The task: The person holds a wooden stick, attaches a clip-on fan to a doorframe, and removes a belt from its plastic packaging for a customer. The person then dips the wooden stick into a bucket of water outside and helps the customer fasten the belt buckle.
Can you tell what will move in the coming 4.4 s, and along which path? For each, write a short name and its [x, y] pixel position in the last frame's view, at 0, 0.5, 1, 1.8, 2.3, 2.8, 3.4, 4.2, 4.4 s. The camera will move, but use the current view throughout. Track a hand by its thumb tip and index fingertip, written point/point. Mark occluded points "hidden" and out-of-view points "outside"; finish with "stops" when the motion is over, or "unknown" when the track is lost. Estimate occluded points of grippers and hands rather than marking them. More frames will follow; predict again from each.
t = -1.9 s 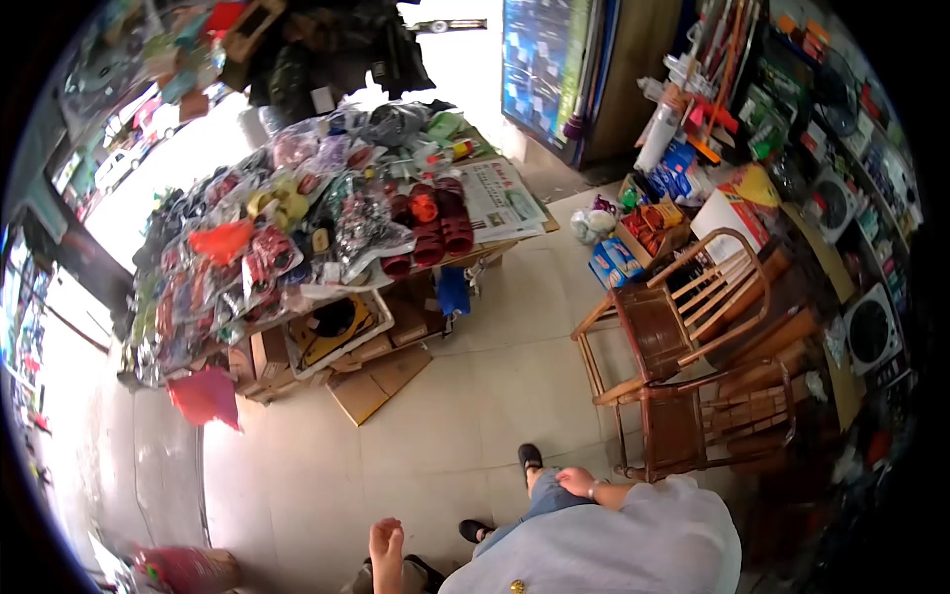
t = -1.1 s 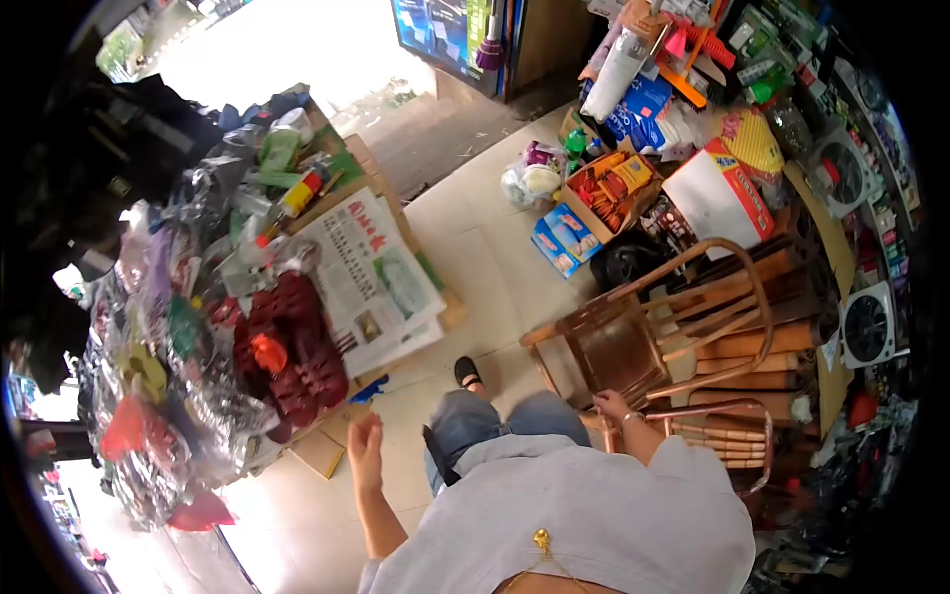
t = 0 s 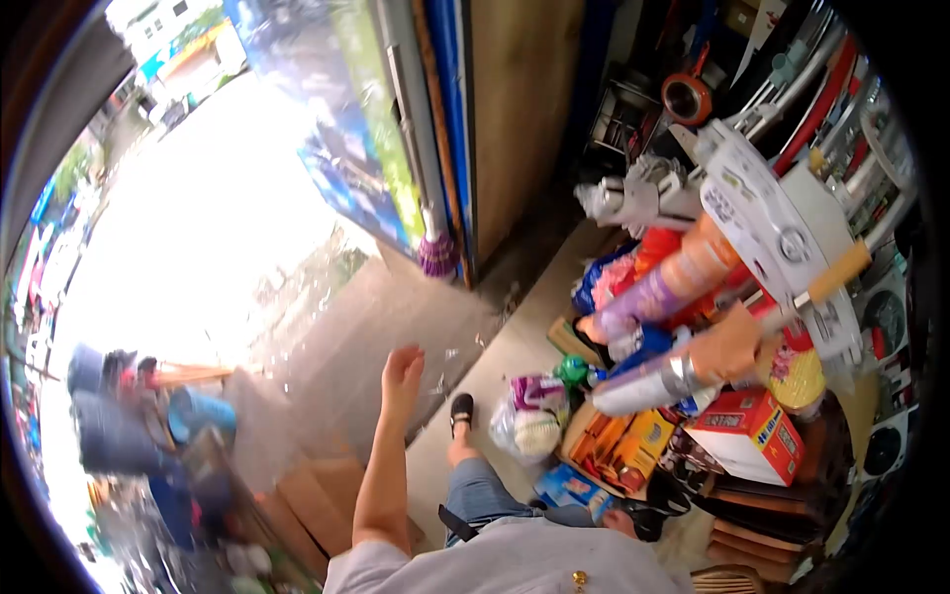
long wooden stick: [442, 141] [438, 124] [460, 201] hidden hidden hidden hidden hidden hidden
left hand: [419, 360]/[417, 349] [446, 114]/[436, 107] [470, 190]/[465, 190] unknown
right hand: [601, 516]/[603, 517] [521, 435]/[520, 438] [503, 556]/[505, 555] outside unknown

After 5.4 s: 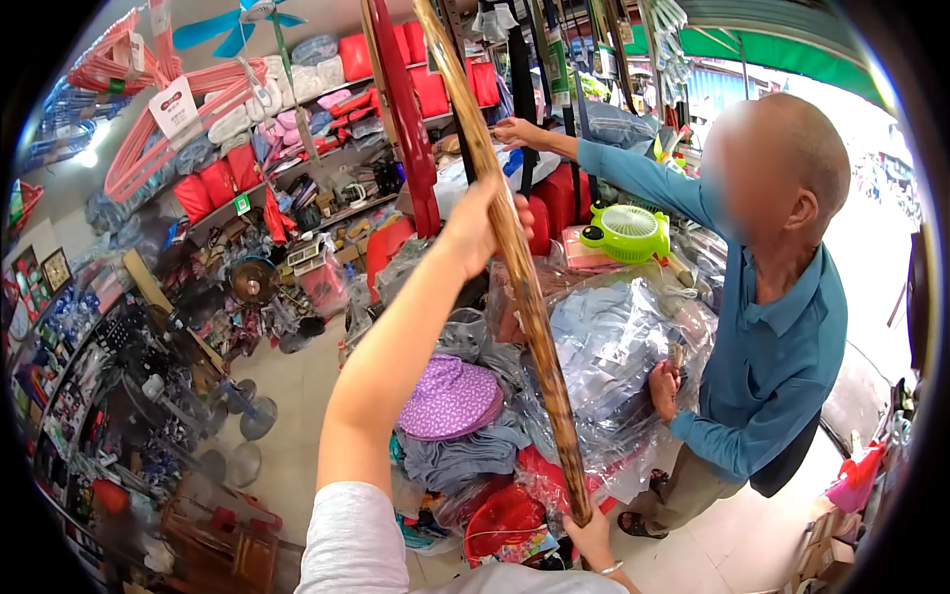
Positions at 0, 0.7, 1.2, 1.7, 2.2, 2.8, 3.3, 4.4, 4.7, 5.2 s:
long wooden stick: [515, 252] [571, 281] [559, 282] [567, 276] [563, 275] [554, 258] [554, 229] [602, 354] [595, 412] [598, 467]
brown leather belt: hidden hidden [543, 72] [543, 72] [543, 72] [543, 72] [543, 72] [603, 332] [577, 304] [576, 409]
left hand: [491, 179]/[508, 189] [575, 302]/[587, 303] [558, 289]/[570, 289] [564, 271]/[577, 273] [558, 271]/[572, 272] [531, 206]/[555, 207] [514, 146]/[540, 153] [603, 305]/[627, 309] [587, 264]/[570, 250] [615, 297]/[617, 305]
right hand: [566, 515]/[578, 513] [590, 567]/[601, 556] [586, 562]/[597, 555] [587, 557]/[599, 552] [586, 554]/[597, 552] [578, 532]/[599, 519] [599, 504]/[616, 491] [614, 576]/[623, 573] outside outside

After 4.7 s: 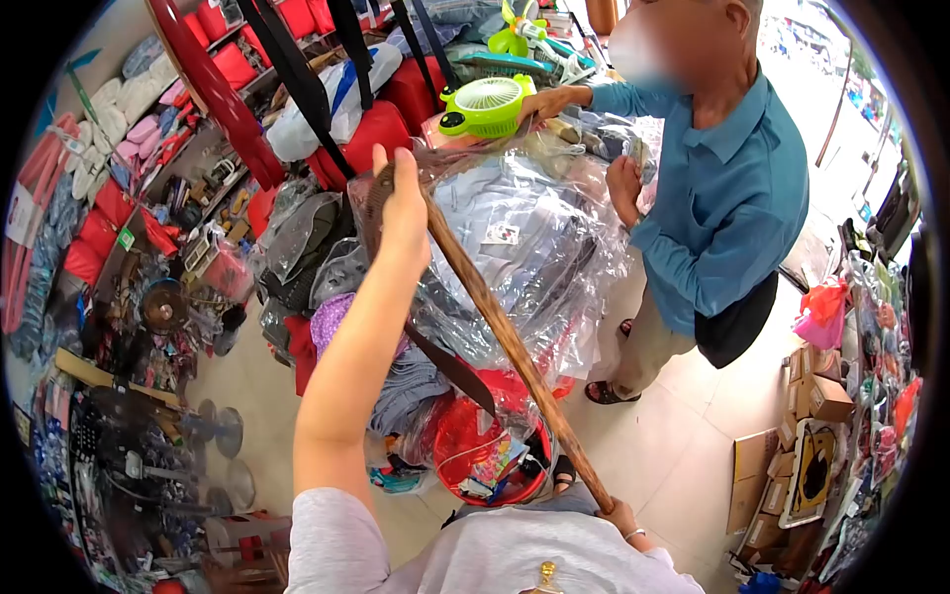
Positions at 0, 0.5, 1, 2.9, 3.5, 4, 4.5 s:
long wooden stick: [490, 312] [534, 357] [728, 350] [741, 578] hidden hidden hidden
brown leather belt: [380, 208] [446, 327] [349, 369] [469, 399] [735, 558] hidden hidden
left hand: [398, 152]/[386, 143] [464, 177]/[476, 184] [450, 372]/[465, 343] [441, 397]/[447, 385] [675, 539]/[716, 470] [877, 463]/[884, 437] unknown
right hand: [594, 510]/[602, 505] [626, 525]/[633, 518] [614, 503]/[620, 503] [687, 539]/[689, 544] unknown

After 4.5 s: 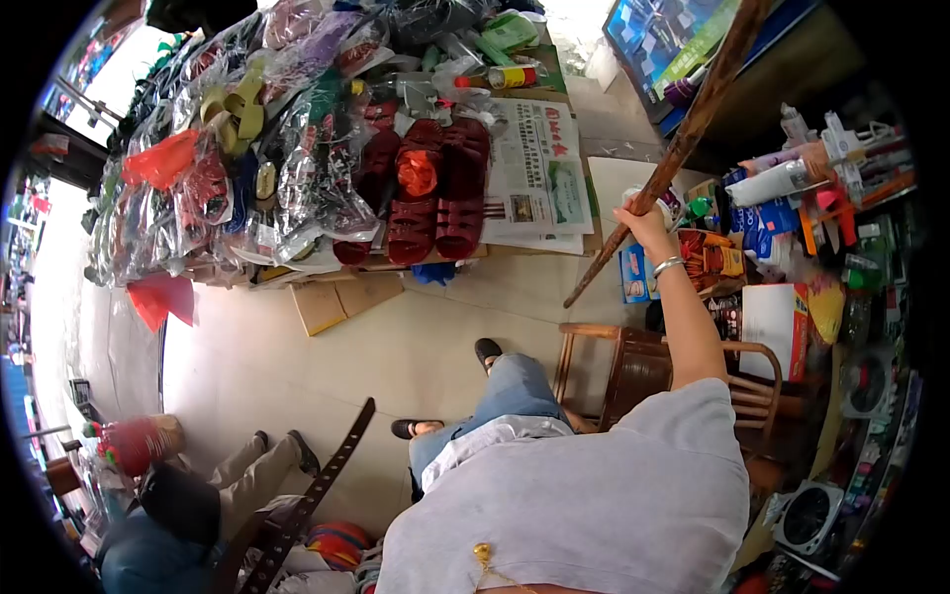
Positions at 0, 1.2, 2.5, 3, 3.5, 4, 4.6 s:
long wooden stick: [675, 156] [638, 83] [532, 40] [532, 40] [580, 46] [569, 114] [530, 90]
brown leather belt: [264, 561] outside [313, 517] [367, 444] [453, 366] [469, 327] [400, 329]
left hand: outside/[161, 578] outside [280, 549]/[278, 539] [367, 440]/[356, 434] [399, 362]/[396, 353] [426, 312]/[417, 303] [408, 350]/[387, 336]
right hand: [618, 209]/[627, 211] [597, 199]/[611, 177] [356, 521]/[342, 511] [475, 233]/[478, 209] [579, 92]/[585, 82] [590, 147]/[592, 139] [456, 252]/[422, 217]

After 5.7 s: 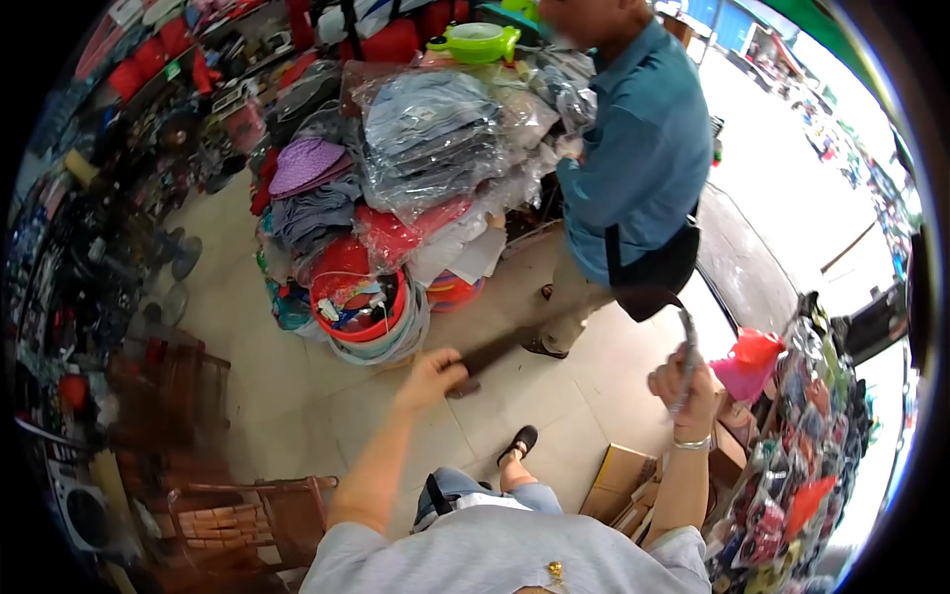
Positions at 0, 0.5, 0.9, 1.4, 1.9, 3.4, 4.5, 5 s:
brown leather belt: [557, 315] [465, 164] [508, 169] [528, 186] [518, 185] [517, 192] [516, 198] [523, 197]
left hand: [460, 368]/[460, 361] [456, 139]/[464, 135] [485, 125]/[494, 120] [497, 133]/[511, 129] [497, 132]/[510, 131] [501, 133]/[514, 133] [498, 136]/[513, 139] [499, 145]/[516, 146]
right hand: [694, 369]/[670, 357] [537, 298]/[540, 281] [538, 380]/[541, 382] [496, 405]/[499, 407] [488, 417]/[491, 421] [490, 417]/[491, 420] [484, 422]/[487, 425] [483, 427]/[485, 428]

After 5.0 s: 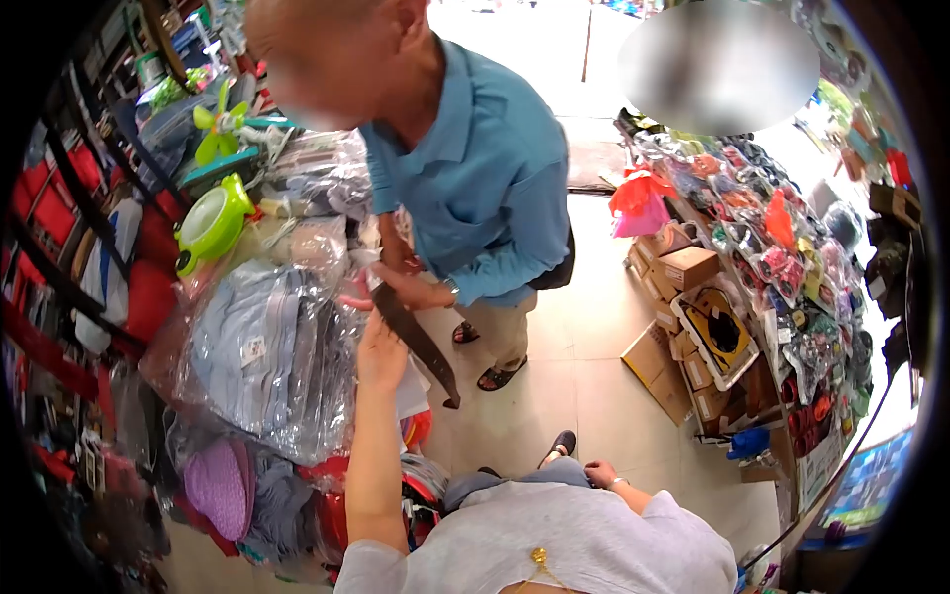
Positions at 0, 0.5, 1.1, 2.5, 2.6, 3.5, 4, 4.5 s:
brown leather belt: [398, 315] [406, 291] [406, 291] [406, 291] [406, 291] hidden hidden hidden
left hand: [375, 318]/[386, 301] [422, 465]/[419, 458] [433, 543]/[434, 544] [565, 544]/[563, 542] [569, 544]/[569, 541] [546, 463]/[538, 463] [620, 408]/[619, 410] [599, 305]/[600, 309]
right hand: [583, 470]/[582, 468] [583, 477]/[582, 475] [572, 461]/[573, 458] [683, 441]/[678, 441] [677, 432]/[672, 431] [689, 431]/[685, 434] [696, 280]/[691, 282] [657, 230]/[656, 232]

